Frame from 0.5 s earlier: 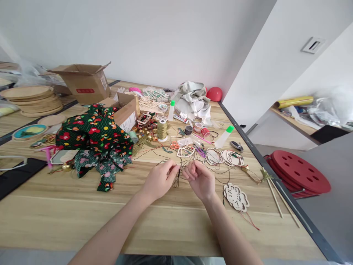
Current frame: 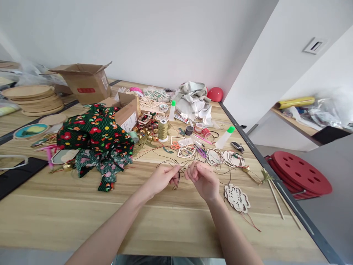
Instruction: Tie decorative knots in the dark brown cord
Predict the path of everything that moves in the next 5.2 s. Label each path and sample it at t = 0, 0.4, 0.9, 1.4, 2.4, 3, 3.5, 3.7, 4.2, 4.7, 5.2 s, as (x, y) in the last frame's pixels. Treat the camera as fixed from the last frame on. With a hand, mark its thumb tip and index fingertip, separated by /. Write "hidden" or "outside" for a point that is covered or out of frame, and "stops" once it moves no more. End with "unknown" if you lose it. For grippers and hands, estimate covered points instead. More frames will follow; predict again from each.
dark brown cord: (180, 174) (179, 169) (180, 170) (177, 166) (172, 164) (175, 162) (176, 163) (174, 163) (179, 164) stops
left hand: (181, 165)/(178, 183) (181, 168)/(176, 178) (182, 171)/(180, 179) (173, 162)/(173, 162) (168, 155)/(167, 157) (174, 163)/(175, 166) (175, 163)/(175, 166) (173, 161)/(172, 165) (179, 166)/(180, 170) (177, 166)/(177, 163) (177, 170)/(181, 172)
right hand: (198, 166)/(198, 179) (200, 165)/(198, 174) (202, 164)/(198, 171) (192, 162)/(192, 161) (223, 155)/(223, 148) (184, 165)/(179, 160) (186, 167)/(185, 168) (185, 168)/(185, 170) (178, 173)/(175, 171) (182, 169)/(181, 168) (181, 171)/(181, 170)

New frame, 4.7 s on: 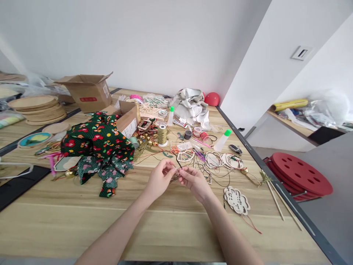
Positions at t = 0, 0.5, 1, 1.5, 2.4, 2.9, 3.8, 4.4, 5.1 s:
dark brown cord: (179, 169) (180, 169) (192, 169) (187, 166) (173, 168) (175, 169) (179, 166) (179, 168) (174, 170)
left hand: (177, 169)/(177, 167) (177, 174)/(181, 175) (134, 149)/(136, 149) (176, 171)/(178, 156) (174, 163)/(172, 166) (175, 165)/(174, 166) (171, 162)/(173, 164) (177, 167)/(180, 170) (173, 164)/(176, 168)
right hand: (181, 172)/(181, 172) (180, 174)/(181, 173) (196, 162)/(199, 165) (188, 167)/(189, 167) (177, 175)/(172, 177) (185, 164)/(174, 171) (179, 171)/(180, 174) (177, 172)/(178, 174) (176, 173)/(176, 175)

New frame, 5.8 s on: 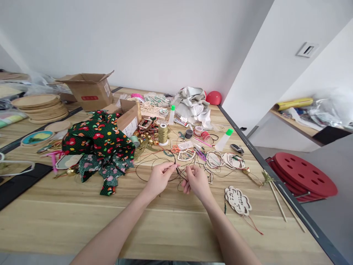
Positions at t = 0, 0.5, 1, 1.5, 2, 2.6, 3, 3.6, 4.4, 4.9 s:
dark brown cord: (178, 170) (177, 170) (177, 171) (177, 172) (180, 175) (180, 173) (177, 177) (167, 169) (175, 172) (178, 174)
left hand: (178, 165)/(181, 167) (174, 162)/(176, 164) (176, 165)/(179, 167) (175, 164)/(178, 166) (173, 164)/(169, 175) (168, 160)/(162, 171) (181, 172)/(176, 187) (168, 159)/(168, 161) (177, 163)/(177, 168) (179, 168)/(181, 171)
right hand: (184, 166)/(185, 172) (190, 165)/(190, 171) (177, 172)/(178, 179) (184, 169)/(185, 180) (200, 159)/(202, 168) (197, 164)/(199, 173) (188, 170)/(187, 180) (183, 172)/(184, 180) (177, 173)/(175, 173) (179, 173)/(177, 176)

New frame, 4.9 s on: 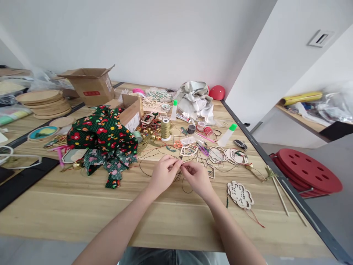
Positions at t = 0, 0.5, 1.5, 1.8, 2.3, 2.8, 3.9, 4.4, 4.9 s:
dark brown cord: (181, 169) (186, 164) (187, 164) (185, 164) (181, 167) (181, 166) (175, 163) stops
left hand: (182, 162)/(184, 165) (187, 173)/(186, 178) (180, 165)/(181, 166) (182, 166)/(183, 169) (180, 164)/(182, 168) (180, 164)/(183, 167) (165, 150)/(165, 151) (171, 153)/(171, 155) (163, 149)/(163, 150)
right hand: (182, 168)/(180, 171) (186, 162)/(186, 166) (188, 163)/(189, 168) (187, 163)/(185, 165) (180, 167)/(184, 168) (180, 168)/(179, 169) (243, 152)/(243, 153) (183, 163)/(184, 161) unknown

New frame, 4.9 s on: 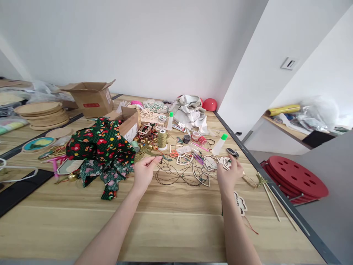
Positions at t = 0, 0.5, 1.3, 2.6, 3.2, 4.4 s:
dark brown cord: (170, 170) (172, 171) (189, 171) (177, 177) (175, 171) (178, 174)
left hand: (160, 158)/(160, 159) (173, 166)/(173, 167) (166, 163)/(167, 162) (178, 170)/(178, 174) (176, 167)/(174, 169) (175, 170)/(178, 169)

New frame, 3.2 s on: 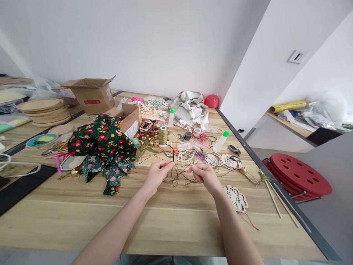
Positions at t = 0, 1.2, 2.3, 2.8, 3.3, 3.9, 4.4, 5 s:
left hand: (176, 163)/(175, 166) (175, 166)/(178, 166) (183, 174)/(182, 180) (180, 170)/(179, 176) (179, 166)/(180, 171) (178, 165)/(179, 169) stops
right hand: (192, 165)/(189, 173) (183, 165)/(179, 172) (175, 174)/(177, 179) (177, 172)/(177, 174) (177, 172)/(175, 175) (176, 170)/(174, 172) (177, 170)/(172, 168) (180, 170)/(179, 177)

